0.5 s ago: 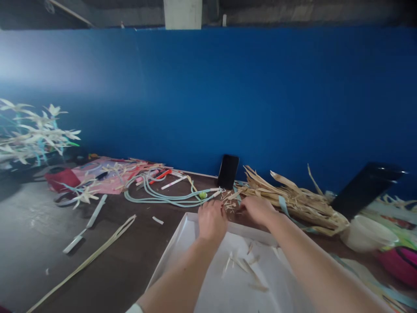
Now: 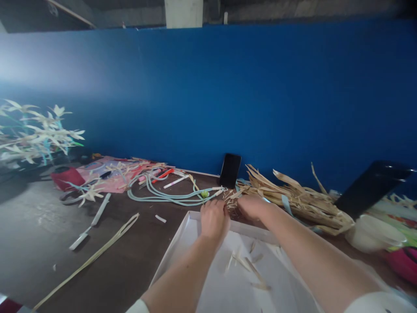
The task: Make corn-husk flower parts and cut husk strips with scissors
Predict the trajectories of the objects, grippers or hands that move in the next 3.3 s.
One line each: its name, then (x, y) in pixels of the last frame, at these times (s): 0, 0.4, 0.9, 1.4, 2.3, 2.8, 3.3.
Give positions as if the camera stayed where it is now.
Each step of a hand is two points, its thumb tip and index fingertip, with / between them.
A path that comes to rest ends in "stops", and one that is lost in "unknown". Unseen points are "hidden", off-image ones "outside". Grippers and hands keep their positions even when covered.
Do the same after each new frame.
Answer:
light blue ribbon: (286, 203) (284, 199) (280, 218) (286, 204) stops
left hand: (224, 207)/(225, 208) (224, 207)/(226, 208) (223, 204)/(225, 203) (217, 190)/(218, 191) (218, 192)/(220, 195) stops
right hand: (245, 214)/(239, 209) (257, 211)/(253, 212) (263, 198)/(255, 198) (245, 203)/(239, 204) (251, 197)/(249, 196) (247, 203)/(240, 202) (243, 206)/(243, 209)

